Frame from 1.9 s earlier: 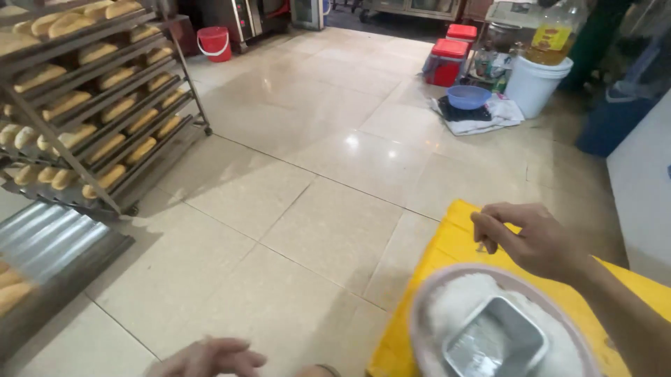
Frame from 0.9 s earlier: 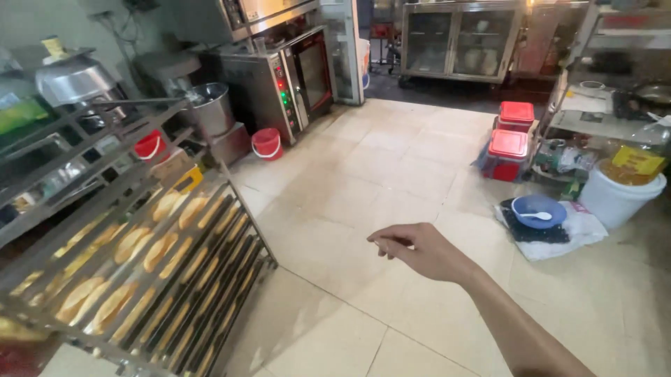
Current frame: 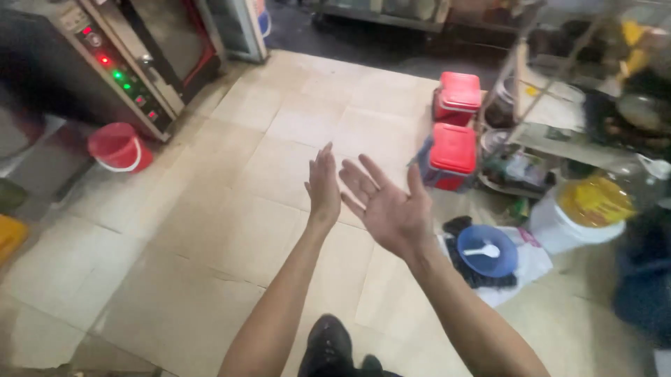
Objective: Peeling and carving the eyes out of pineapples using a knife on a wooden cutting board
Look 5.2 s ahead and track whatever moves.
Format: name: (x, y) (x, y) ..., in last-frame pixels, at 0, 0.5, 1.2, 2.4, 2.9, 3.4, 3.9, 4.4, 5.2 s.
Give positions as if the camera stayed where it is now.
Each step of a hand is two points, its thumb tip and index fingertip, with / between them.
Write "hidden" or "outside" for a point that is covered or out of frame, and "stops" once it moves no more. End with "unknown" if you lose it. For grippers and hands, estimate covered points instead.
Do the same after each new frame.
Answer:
left hand: (337, 155)/(334, 145) (327, 45)/(317, 26) outside outside outside outside outside outside outside
right hand: (413, 168)/(358, 159) outside outside outside unknown

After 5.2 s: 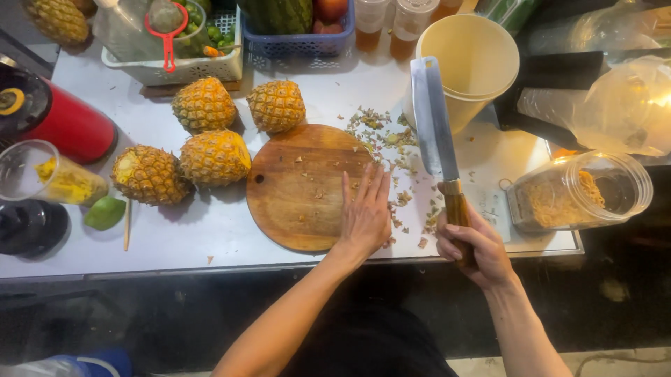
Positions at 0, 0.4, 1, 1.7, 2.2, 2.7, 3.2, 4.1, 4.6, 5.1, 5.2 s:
cleaver knife with wooden handle: (445, 162) (442, 162) (442, 160) (422, 158) (419, 152) (411, 148) (333, 169) outside outside outside outside
left hand: (384, 211)/(389, 172) (411, 169)/(394, 142) (389, 165)/(393, 155) (372, 157)/(391, 150) (410, 164)/(397, 153) (374, 152)/(386, 147) (271, 200)/(267, 192) outside outside outside outside
right hand: (447, 227)/(435, 195) (449, 229)/(434, 187) (448, 233)/(430, 190) (444, 240)/(428, 223) (444, 240)/(430, 225) (440, 236)/(426, 222) (375, 212)/(359, 194) outside outside outside outside

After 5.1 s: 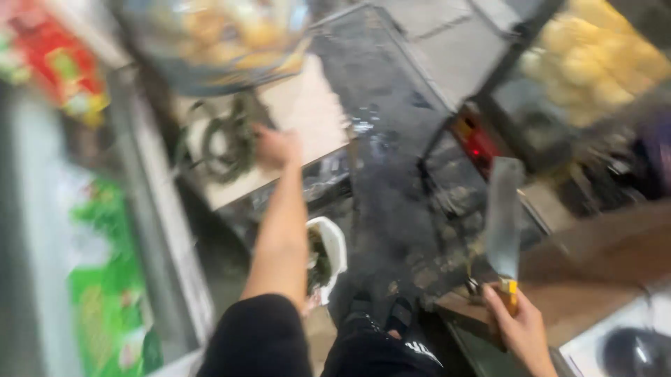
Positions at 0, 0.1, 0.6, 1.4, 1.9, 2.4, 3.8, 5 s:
cleaver knife with wooden handle: (504, 243) (505, 259) (542, 340) outside outside outside outside outside
gray rectangular whetstone: (257, 117) (260, 117) (342, 147) outside outside outside outside outside
left hand: (293, 130)/(256, 124) (287, 136)/(257, 127) (333, 157)/(333, 157) outside outside outside outside outside
right hand: (488, 290)/(485, 292) (489, 299)/(487, 298) outside outside outside outside outside outside

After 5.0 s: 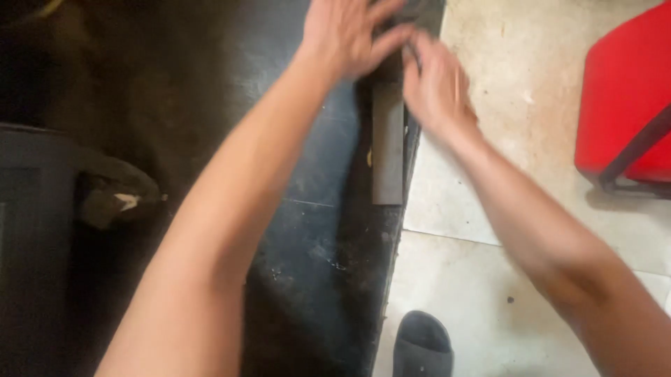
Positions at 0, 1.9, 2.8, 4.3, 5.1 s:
cleaver knife with wooden handle: (409, 44) (394, 43) (403, 23) (473, 244) (541, 128)
gray rectangular whetstone: (388, 141) (388, 141) (388, 141) (388, 141) (274, 237)
left hand: (410, 47)/(388, 22) (395, 68)/(364, 43) (367, 33)/(355, 38) (455, 277)/(459, 212) (295, 234)/(284, 160)
right hand: (415, 66)/(399, 51) (420, 80)/(416, 56) (398, 31)/(408, 44) (482, 293)/(477, 262) (601, 201)/(528, 182)

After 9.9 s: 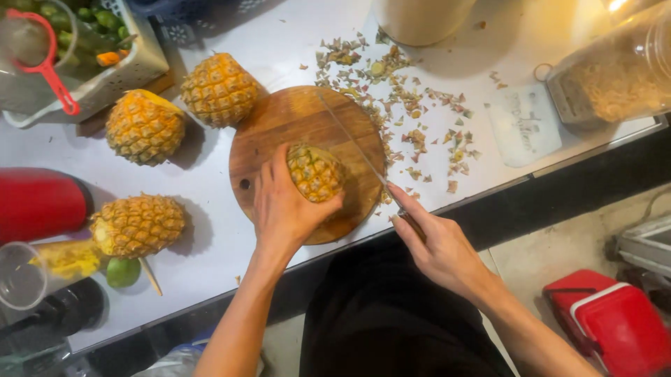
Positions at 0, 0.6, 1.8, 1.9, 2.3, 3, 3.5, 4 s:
cleaver knife with wooden handle: (372, 170) (354, 191) (336, 176) (351, 187) (379, 184) (375, 204) (338, 180) (343, 200)
trimmed pineapple: (312, 174) (313, 175) (288, 180) (285, 179) (279, 180) (317, 176) (306, 184) (289, 185)
left hand: (341, 202)/(289, 142) (336, 199)/(284, 149) (306, 191)/(265, 144) (304, 189)/(264, 143) (270, 185)/(256, 152) (344, 196)/(289, 150) (326, 194)/(280, 151) (301, 193)/(275, 151)
right hand: (398, 223)/(393, 185) (389, 231)/(378, 201) (367, 211)/(353, 192) (377, 220)/(363, 200) (399, 215)/(387, 203) (409, 246)/(394, 217) (378, 224)/(366, 197) (380, 236)/(365, 209)

